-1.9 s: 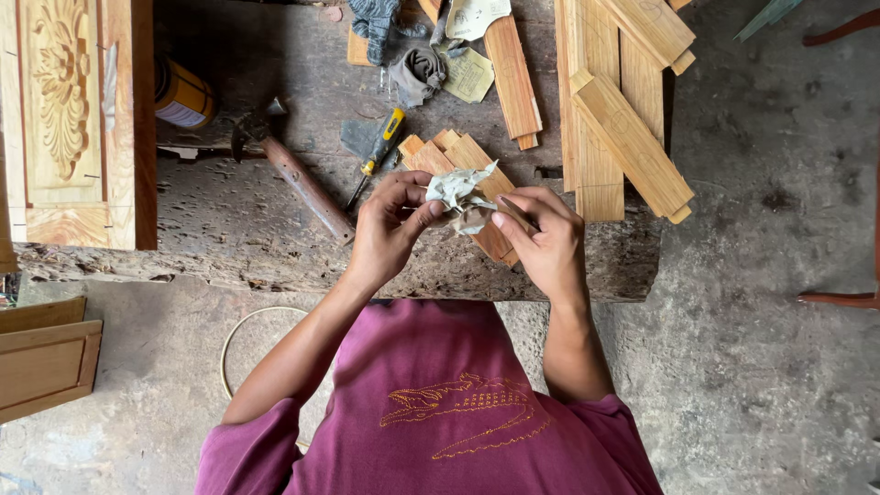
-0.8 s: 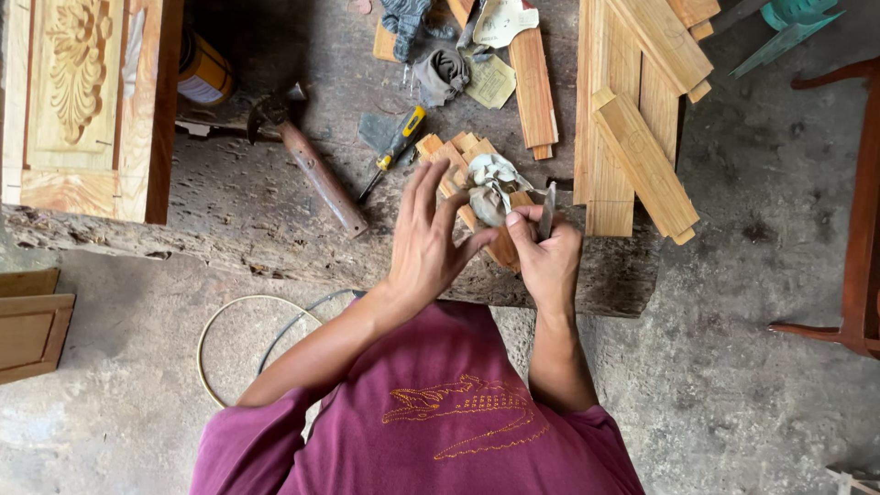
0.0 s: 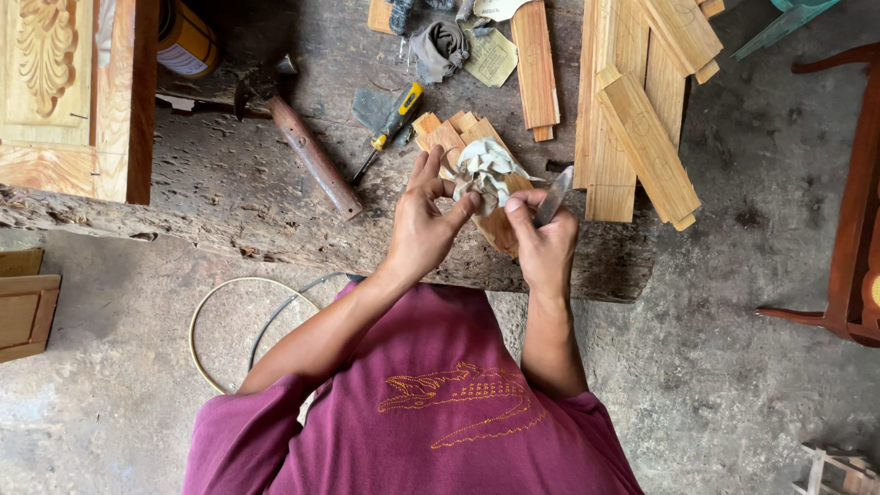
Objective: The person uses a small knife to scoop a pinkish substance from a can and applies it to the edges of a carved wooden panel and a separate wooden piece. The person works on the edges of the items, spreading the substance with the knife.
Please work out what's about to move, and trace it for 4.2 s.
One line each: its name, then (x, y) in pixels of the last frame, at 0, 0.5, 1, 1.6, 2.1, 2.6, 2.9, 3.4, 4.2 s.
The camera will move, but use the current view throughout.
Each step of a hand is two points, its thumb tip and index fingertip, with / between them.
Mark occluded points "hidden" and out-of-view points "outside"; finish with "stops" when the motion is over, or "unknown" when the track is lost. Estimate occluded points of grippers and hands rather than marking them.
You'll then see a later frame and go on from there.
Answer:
small knife: (553, 198) (576, 197) (541, 217) (544, 226) (538, 226) (519, 220) (523, 239) (556, 251) (528, 235)
crumpled wad of white tape: (485, 175) (483, 193) (492, 233) (504, 250) (505, 231) (504, 242) (493, 261) (493, 263) (498, 269)
left hand: (477, 200)/(467, 195) (453, 201)/(454, 205) (493, 224)/(507, 188) (502, 234)/(515, 217) (495, 223)/(492, 210) (498, 245)/(493, 230) (481, 252)/(479, 240) stops
right hand: (512, 201)/(511, 204) (532, 206)/(529, 208) (513, 230)/(519, 230) (523, 231)/(527, 230) (514, 226)/(520, 218) (513, 228)/(524, 235) (513, 241)/(523, 245) (525, 251)/(528, 253) (515, 240)/(523, 239)

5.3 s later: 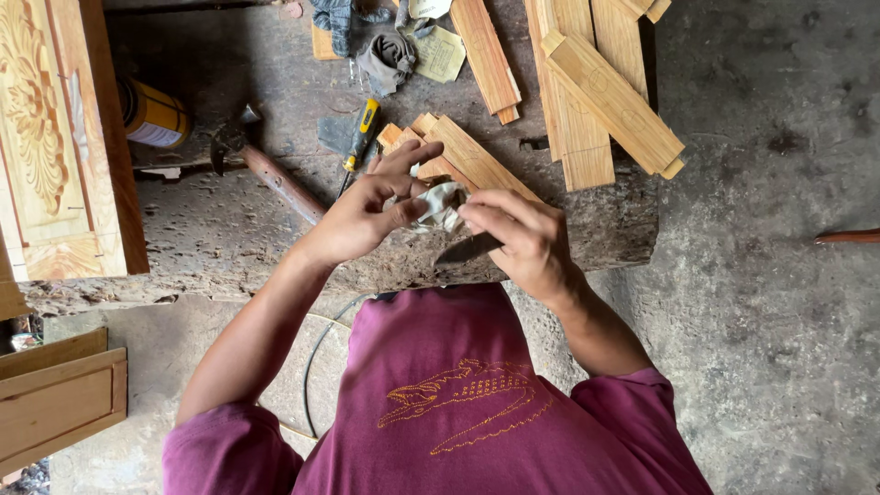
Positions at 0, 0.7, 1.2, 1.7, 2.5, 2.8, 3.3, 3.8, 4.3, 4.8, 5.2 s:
small knife: (470, 247) (449, 275) (502, 224) (473, 222) (537, 163) (584, 158) (531, 198) (516, 195) (517, 176) (515, 164) (525, 167)
crumpled wad of white tape: (441, 208) (446, 202) (463, 230) (470, 251) (454, 181) (489, 196) (454, 217) (460, 245) (453, 244) (446, 243) (452, 253)
small strip of white tape: hidden hidden hidden hidden hidden hidden hidden (467, 217) (481, 204) stops
left hand: (426, 211)/(433, 212) (433, 211)/(426, 205) (446, 239)/(450, 230) (447, 250)/(470, 225) (411, 168)/(422, 172) (438, 192)/(438, 197) (452, 203)/(444, 207) (450, 230)/(441, 221) (475, 231)/(472, 223) (467, 229)/(460, 216) (465, 230)/(461, 235)
right hand: (469, 215)/(466, 206) (466, 234)/(459, 228) (481, 233)/(472, 206) (470, 242)/(474, 229) (499, 186)/(502, 183) (541, 203)/(536, 174) (499, 216)/(490, 190) (484, 206)/(487, 212) (499, 194)/(507, 196) (502, 195)/(504, 203) (508, 194)/(507, 194)

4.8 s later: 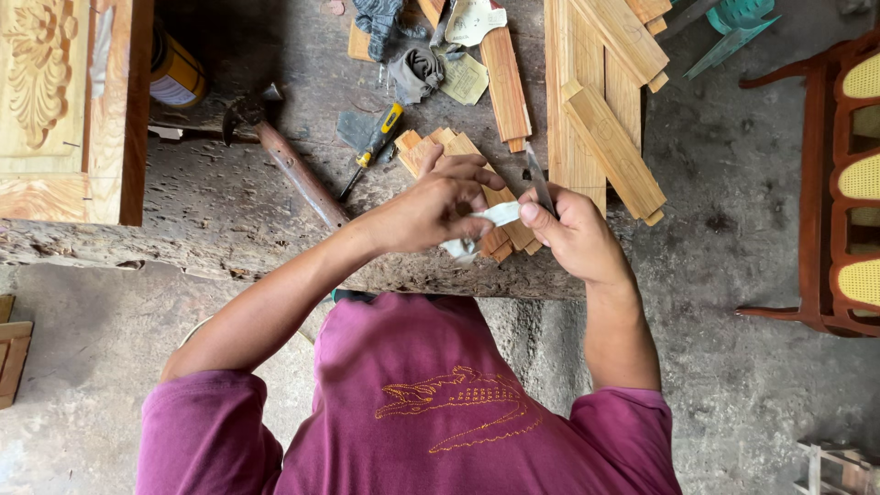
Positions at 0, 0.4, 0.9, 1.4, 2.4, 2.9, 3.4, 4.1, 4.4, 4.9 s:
small knife: (539, 183) (548, 187) (566, 184) (562, 192) (555, 178) (569, 183) (585, 192) (507, 207) (496, 209) (512, 230)
crumpled wad of white tape: (462, 245) (468, 255) (467, 256) (461, 219) (459, 235) (462, 229) (480, 235) (484, 196) (470, 188) (462, 210)
small strip of white tape: (500, 213) (506, 215) (512, 221) (510, 213) (505, 202) (512, 210) (526, 214) (502, 217) (521, 221) (551, 228)
left hand: (485, 234)/(479, 222) (486, 234)/(476, 240) (480, 249)/(479, 246) (466, 226)/(466, 213) (478, 218)/(476, 213) (480, 225)/(475, 219) (491, 227)/(493, 227) (482, 230)/(487, 214) (477, 225)/(484, 214) (468, 194)/(478, 195)
right hand: (523, 208)/(520, 216) (529, 208)/(526, 209) (547, 207)/(544, 207) (542, 208)/(541, 208) (532, 195)/(532, 192) (543, 201)/(542, 203) (560, 211)/(558, 212) (497, 226)/(501, 201) (490, 219)/(491, 209) (503, 217)/(506, 205)

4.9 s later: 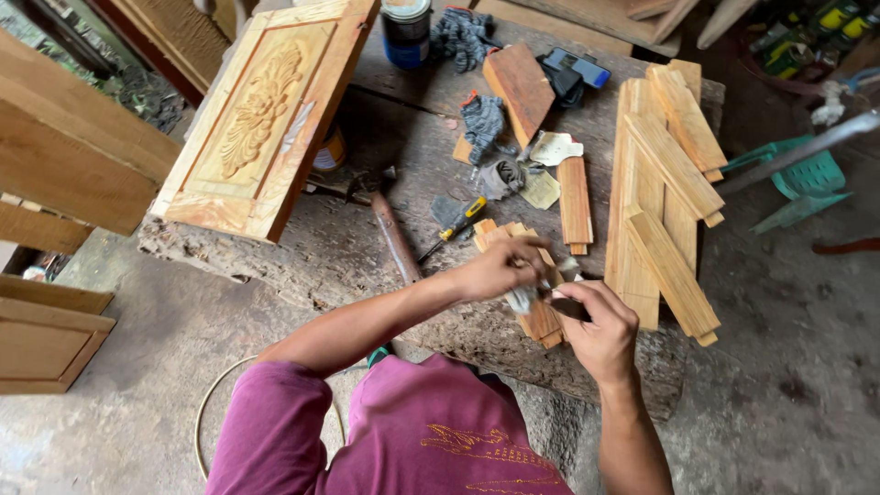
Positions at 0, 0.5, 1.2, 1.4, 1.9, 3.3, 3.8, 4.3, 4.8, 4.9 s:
small knife: (569, 308) (682, 345) (632, 336) (581, 317) (392, 322) outside outside outside outside outside
crumpled wad of white tape: (524, 289) (527, 172) (544, 212) (544, 212) (544, 212) hidden hidden hidden hidden hidden
small strip of white tape: (604, 318) (632, 330) (498, 339) (458, 342) (354, 349) outside outside outside outside outside
left hand: (532, 275)/(540, 278) (546, 202)/(541, 191) (551, 297)/(559, 282) (503, 316)/(495, 310) (345, 369)/(339, 353) outside outside outside outside outside
right hand: (562, 296)/(567, 285) (640, 330)/(645, 327) (599, 334)/(593, 332) (551, 325)/(547, 323) (363, 343)/(364, 335) outside outside outside outside outside

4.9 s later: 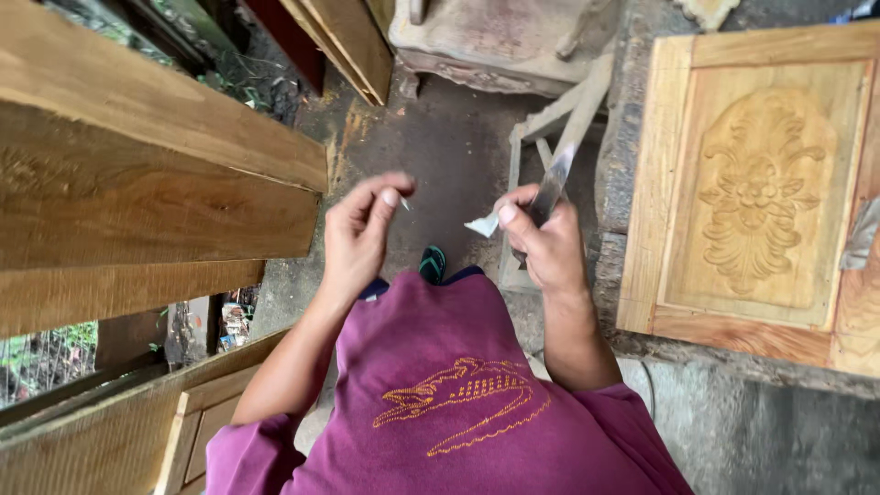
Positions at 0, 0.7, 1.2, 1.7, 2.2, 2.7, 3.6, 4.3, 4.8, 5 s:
small knife: (551, 188) (637, 89) (664, 157) (764, 124) (804, 73) (793, 67) (794, 42) (794, 70) (796, 62) (826, 79)
small strip of white tape: (483, 224) (570, 85) (620, 119) (713, 90) (757, 39) (757, 20) (804, 13) (791, 14) (794, 11) (785, 12)
left hand: (393, 200)/(404, 196) (483, 39)/(486, 61) (557, 44)/(545, 57) (630, 6)/(623, 17) outside (776, 7)/(766, 19) (806, 1)/outside (799, 7)/(791, 13) (803, 2)/(791, 8) (793, 5)/(785, 10)
right hand: (505, 213)/(502, 212) (600, 85)/(592, 90) (639, 133)/(637, 135) (735, 103)/(729, 105) (780, 46)/(768, 53) (768, 35)/(754, 42) (791, 22)/(799, 28) (787, 42)/(784, 49) (785, 37)/(771, 43) (809, 46)/(795, 51)

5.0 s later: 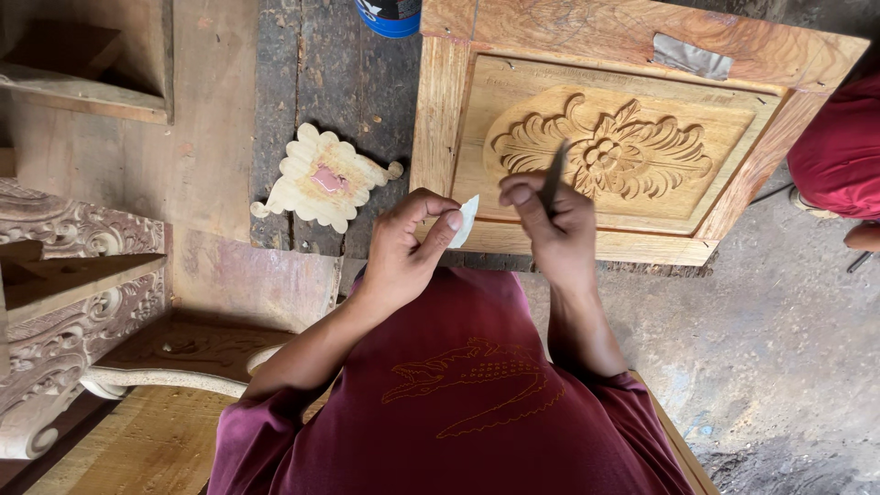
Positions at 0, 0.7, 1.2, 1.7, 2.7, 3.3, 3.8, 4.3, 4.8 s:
small knife: (553, 179) (551, 210) (507, 216) (523, 211) (509, 206) (573, 207) (412, 216) (354, 202) (338, 207)
small strip of white tape: (465, 223) (472, 233) (455, 213) (219, 160) outside hidden hidden hidden hidden
left hand: (458, 216)/(457, 215) (461, 236)/(462, 227) (423, 200)/(449, 205) (219, 164)/(247, 167) (288, 2)/(283, 0) (383, 34)/outside (285, 206)/(261, 177) (279, 228)/(253, 202) (265, 212)/(247, 184)
right hand: (508, 197)/(502, 196) (508, 199)/(510, 210) (470, 231)/(469, 233) (489, 222)/(488, 225) (478, 219)/(485, 204) (549, 221)/(554, 202) (434, 235)/(428, 216) (381, 227)/(365, 214) (366, 226)/(350, 210)

